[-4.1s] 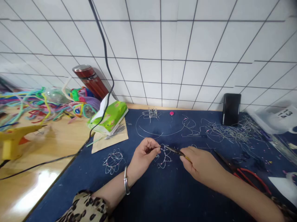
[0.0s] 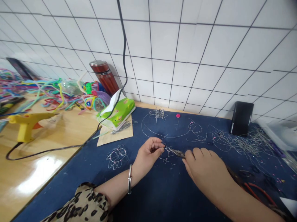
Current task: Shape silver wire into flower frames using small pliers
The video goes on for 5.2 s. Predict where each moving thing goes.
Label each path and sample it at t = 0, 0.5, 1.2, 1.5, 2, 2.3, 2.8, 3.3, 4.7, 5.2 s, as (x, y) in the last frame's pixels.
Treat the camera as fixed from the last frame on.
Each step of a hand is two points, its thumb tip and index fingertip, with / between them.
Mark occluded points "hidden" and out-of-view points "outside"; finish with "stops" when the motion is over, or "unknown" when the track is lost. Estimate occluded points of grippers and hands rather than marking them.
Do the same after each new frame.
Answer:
small yellow-handled pliers: (182, 154) (180, 153) (175, 154) (175, 155) (175, 153) (175, 156) (175, 158) (172, 158) (171, 159) (171, 161)
silver wire flower frame: (167, 154) (167, 154) (168, 156) (168, 156) (168, 155) (168, 157) (167, 158) stops
left hand: (164, 148)/(162, 143) (163, 149)/(162, 144) (163, 153)/(163, 147) (163, 152)/(162, 147) (164, 153)/(163, 147) (164, 153)/(163, 147) (163, 154)/(164, 148) (163, 155)/(164, 149) stops
right hand: (186, 158)/(191, 160) (188, 158)/(190, 158) (188, 158)/(186, 157) (188, 160)/(186, 157) (190, 157)/(187, 155) (192, 163)/(189, 161) (192, 167)/(188, 165) (190, 167)/(186, 167) (187, 165)/(185, 163) (186, 168)/(185, 166)

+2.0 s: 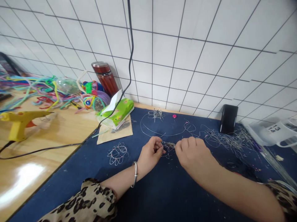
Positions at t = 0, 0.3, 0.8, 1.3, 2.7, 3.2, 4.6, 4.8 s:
small yellow-handled pliers: (174, 146) (175, 148) (174, 150) (172, 150) (171, 151) stops
right hand: (187, 149)/(184, 148) (188, 153)/(186, 153) (189, 156)/(185, 155) (187, 156)/(184, 157) (185, 155)/(183, 154) (184, 157)/(182, 157) stops

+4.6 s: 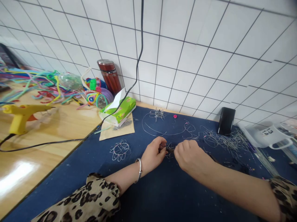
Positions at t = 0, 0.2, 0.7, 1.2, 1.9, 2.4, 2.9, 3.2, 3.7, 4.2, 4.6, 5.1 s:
small yellow-handled pliers: (173, 150) (174, 150) (182, 146) stops
left hand: (164, 149)/(167, 145) (164, 149)/(168, 143) (164, 148)/(169, 147) (166, 148)/(175, 145) (167, 144)/(171, 143) (166, 144)/(168, 140) (166, 146)/(169, 143) stops
right hand: (184, 153)/(184, 154) (184, 153)/(183, 153) (187, 149)/(191, 148) (184, 151)/(183, 152) (182, 151)/(181, 150) (182, 150)/(183, 150) (184, 149)/(185, 146) stops

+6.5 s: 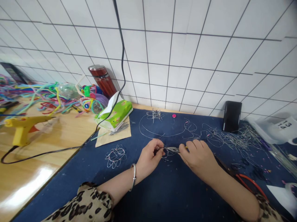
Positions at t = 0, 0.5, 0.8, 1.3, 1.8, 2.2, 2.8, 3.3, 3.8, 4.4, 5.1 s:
right hand: (186, 151)/(183, 148) (182, 151)/(183, 149) (181, 153)/(182, 152) (180, 154)/(181, 153) (182, 152)/(184, 151) (182, 153)/(183, 148) (182, 153)/(182, 148) (180, 155)/(181, 150) (186, 151)/(184, 146) stops

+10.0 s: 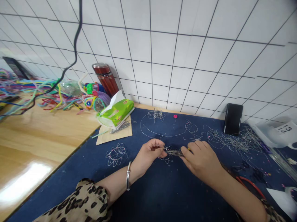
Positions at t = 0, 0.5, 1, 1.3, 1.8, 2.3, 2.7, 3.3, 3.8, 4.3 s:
left hand: (164, 148)/(164, 146) (163, 146)/(164, 146) (164, 147)/(165, 146) (165, 149)/(165, 148) (165, 149)/(166, 147) (165, 150)/(167, 149) (166, 153)/(167, 153) stops
right hand: (184, 156)/(183, 150) (186, 154)/(181, 148) (184, 154)/(181, 149) (182, 157)/(182, 153) (184, 156)/(182, 153) (184, 158)/(183, 156) (184, 160)/(183, 162) (184, 158)/(183, 156) (185, 157)/(185, 154) (185, 155)/(183, 148)

